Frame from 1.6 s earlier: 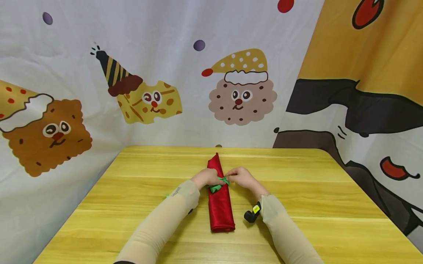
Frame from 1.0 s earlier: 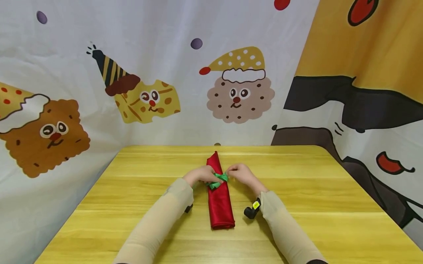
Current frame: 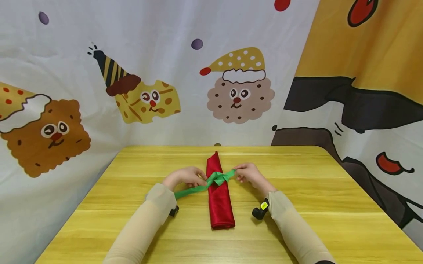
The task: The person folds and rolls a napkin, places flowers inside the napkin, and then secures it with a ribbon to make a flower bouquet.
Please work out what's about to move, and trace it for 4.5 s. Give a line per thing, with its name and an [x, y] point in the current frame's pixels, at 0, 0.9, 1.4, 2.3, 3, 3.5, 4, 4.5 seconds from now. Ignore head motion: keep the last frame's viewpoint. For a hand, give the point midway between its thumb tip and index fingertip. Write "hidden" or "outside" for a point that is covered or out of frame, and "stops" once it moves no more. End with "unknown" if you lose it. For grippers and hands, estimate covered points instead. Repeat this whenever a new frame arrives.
left hand: [207, 184] [194, 182] [191, 181] [185, 183] [182, 184] [181, 184] [179, 183] [174, 182]
right hand: [235, 173] [246, 173] [256, 173] [262, 176] stops

